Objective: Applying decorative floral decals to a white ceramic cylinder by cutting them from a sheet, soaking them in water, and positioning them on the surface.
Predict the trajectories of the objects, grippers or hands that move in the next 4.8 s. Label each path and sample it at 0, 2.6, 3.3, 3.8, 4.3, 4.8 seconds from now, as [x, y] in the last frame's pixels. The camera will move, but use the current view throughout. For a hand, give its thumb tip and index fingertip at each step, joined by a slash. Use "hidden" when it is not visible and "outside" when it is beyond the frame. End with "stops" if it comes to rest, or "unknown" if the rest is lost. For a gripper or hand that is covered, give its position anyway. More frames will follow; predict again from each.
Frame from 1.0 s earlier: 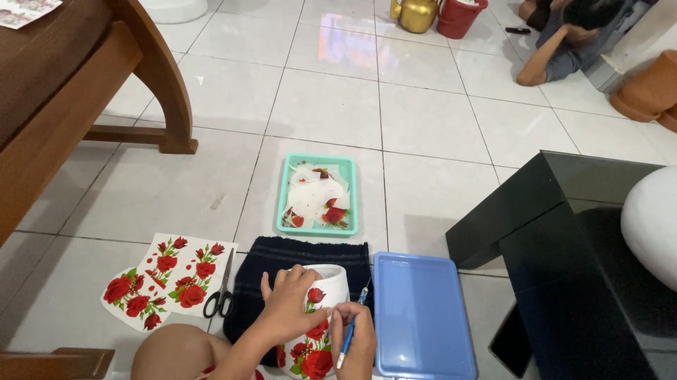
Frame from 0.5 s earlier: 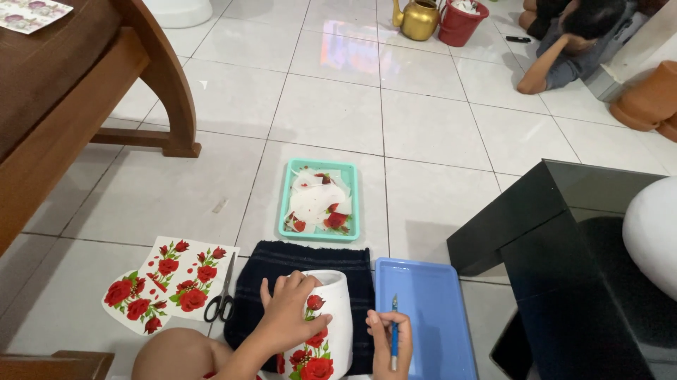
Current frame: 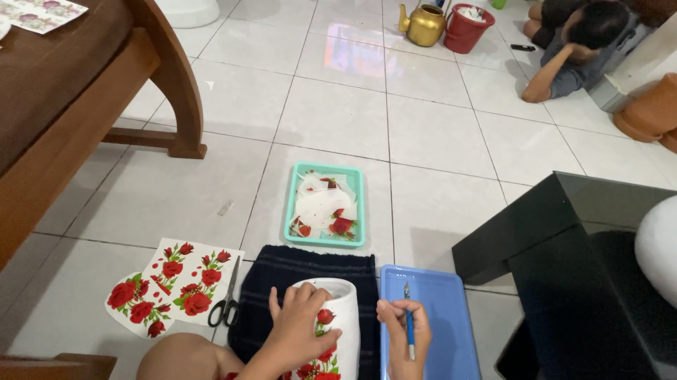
white ceramic cylinder with rose decals: [326, 336] [332, 321] [331, 324] [334, 330] stops
blue craft knife: [409, 322] [357, 227] [405, 346] [400, 352] [398, 355] [401, 358]
left hand: [338, 335]/[330, 302] [335, 325]/[335, 331] [347, 344]/[338, 311] [349, 340]/[340, 305] [351, 333]/[341, 299] [352, 328]/[342, 296]
right hand: [383, 306]/[392, 304] [347, 229]/[350, 221] [383, 337]/[390, 340] [383, 345]/[387, 346] stops

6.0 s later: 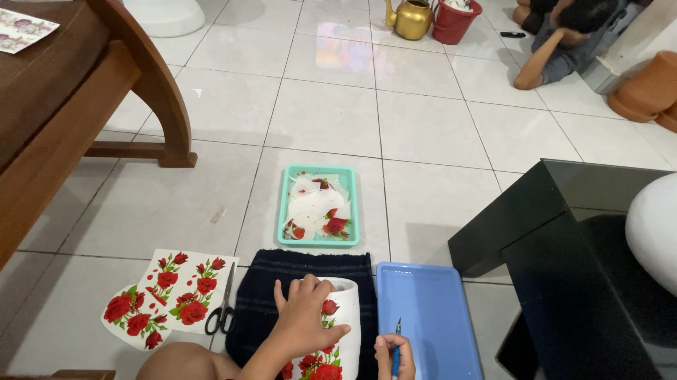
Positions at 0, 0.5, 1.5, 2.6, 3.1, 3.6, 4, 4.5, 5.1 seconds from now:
white ceramic cylinder with rose decals: [326, 332] [326, 334] [326, 333] [324, 332] [321, 331] [320, 309] [319, 305] [321, 305] [321, 314]
blue craft knife: [397, 353] [395, 355] [395, 353] [366, 346] [367, 343] [364, 335] [360, 333] [363, 341] [365, 350]
left hand: [345, 331]/[334, 296] [342, 330]/[333, 296] [339, 326]/[331, 295] [338, 338]/[330, 292] [337, 333]/[327, 284] [336, 302]/[327, 262] [335, 295]/[325, 260] [337, 298]/[324, 257] [338, 305]/[325, 268]
right hand: [380, 341]/[380, 343] [380, 343]/[379, 343] [380, 342]/[379, 342] [344, 341]/[360, 327] [350, 337]/[362, 321] [348, 324]/[359, 312] [342, 331]/[352, 312] [340, 341]/[356, 320] [337, 352]/[357, 328]

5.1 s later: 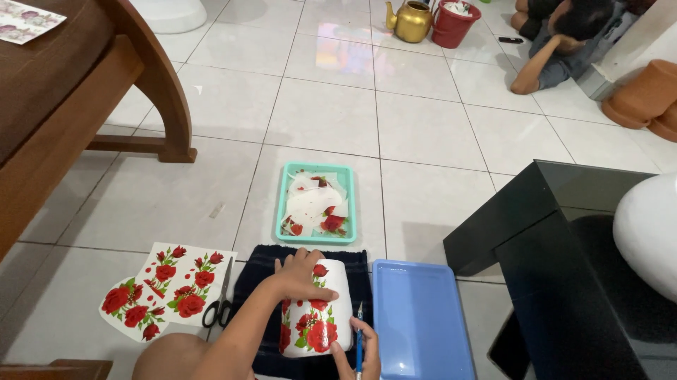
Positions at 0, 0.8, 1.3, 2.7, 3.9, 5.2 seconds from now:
white ceramic cylinder with rose decals: [316, 307] [313, 321] [311, 324] [325, 315] stops
blue craft knife: [360, 343] [357, 356] [351, 354] [374, 340] stops
left hand: [334, 298]/[321, 263] [324, 317]/[312, 274] [319, 322]/[308, 279] [330, 323]/[314, 276] [337, 312]/[318, 273] [343, 309]/[322, 273]
right hand: [332, 345]/[351, 322] [337, 367]/[347, 335] [323, 357]/[339, 331] [348, 337]/[358, 325] [352, 339]/[359, 326] [354, 338]/[360, 328]

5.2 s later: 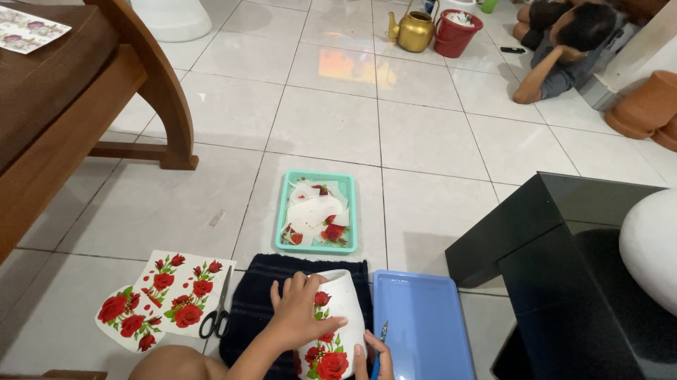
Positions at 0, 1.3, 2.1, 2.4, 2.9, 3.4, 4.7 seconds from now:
left hand: [345, 322]/[325, 284] [336, 314]/[324, 283] stops

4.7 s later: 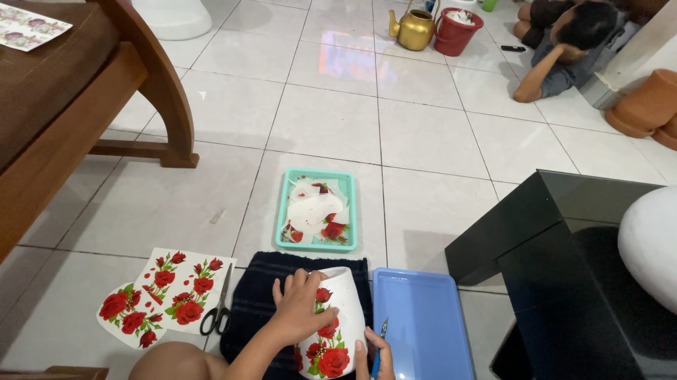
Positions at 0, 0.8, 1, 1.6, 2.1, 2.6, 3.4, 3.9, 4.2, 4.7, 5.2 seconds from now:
blue craft knife: [379, 353] [379, 352] [379, 352] [377, 349] [364, 342] [369, 347] [357, 347] [360, 343] [360, 347] [358, 355] [359, 358]
left hand: [335, 313]/[324, 282] [334, 312]/[324, 282] [334, 312]/[324, 281] [323, 304]/[318, 274] [331, 310]/[321, 278] [329, 307]/[322, 278] [326, 304]/[323, 271] [327, 303]/[322, 272] [327, 302]/[321, 270] [329, 312]/[319, 273] [333, 315]/[317, 271]
right hand: [358, 348]/[363, 337] [358, 348]/[363, 337] [359, 347]/[363, 336] [376, 342]/[370, 325] [359, 337]/[364, 327] [355, 339]/[365, 331] [347, 347]/[350, 337] [351, 345]/[354, 334] [352, 348]/[353, 341] [352, 358]/[352, 353] [351, 358]/[355, 359]

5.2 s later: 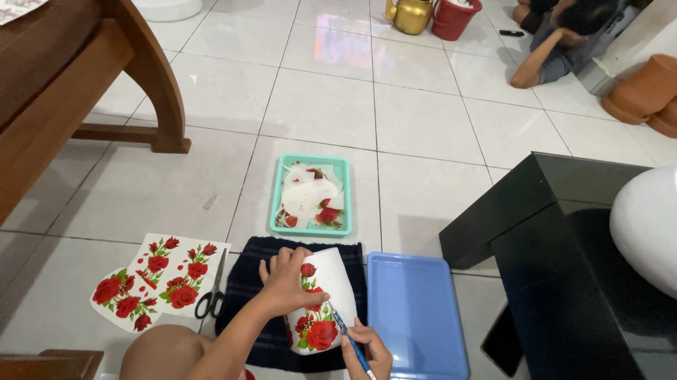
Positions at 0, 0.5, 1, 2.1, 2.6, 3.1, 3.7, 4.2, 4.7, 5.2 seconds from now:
white ceramic cylinder with rose decals: [319, 301] [321, 297] [320, 296] [312, 286] [307, 292] [308, 291] [306, 286] [308, 287] [307, 297] [307, 297]
blue craft knife: [351, 340] [352, 339] [351, 341] [375, 304] [361, 317] [361, 315] [367, 313] [368, 310] [373, 316] [375, 312]
left hand: [326, 299]/[310, 256] [325, 296]/[310, 252] [325, 294]/[308, 253] [312, 271]/[289, 240] [316, 284]/[298, 239] [325, 272]/[294, 238] [295, 209]/[296, 212] [312, 246]/[302, 237] [300, 208]/[300, 207] [301, 221]/[303, 223]
right hand: [344, 340]/[348, 341] [343, 340]/[346, 341] [343, 338]/[347, 343] [368, 301]/[361, 293] [347, 322]/[346, 311] [346, 320]/[346, 309] [354, 312]/[353, 303] [356, 308]/[354, 300] [362, 314]/[361, 307] [367, 318]/[367, 313]

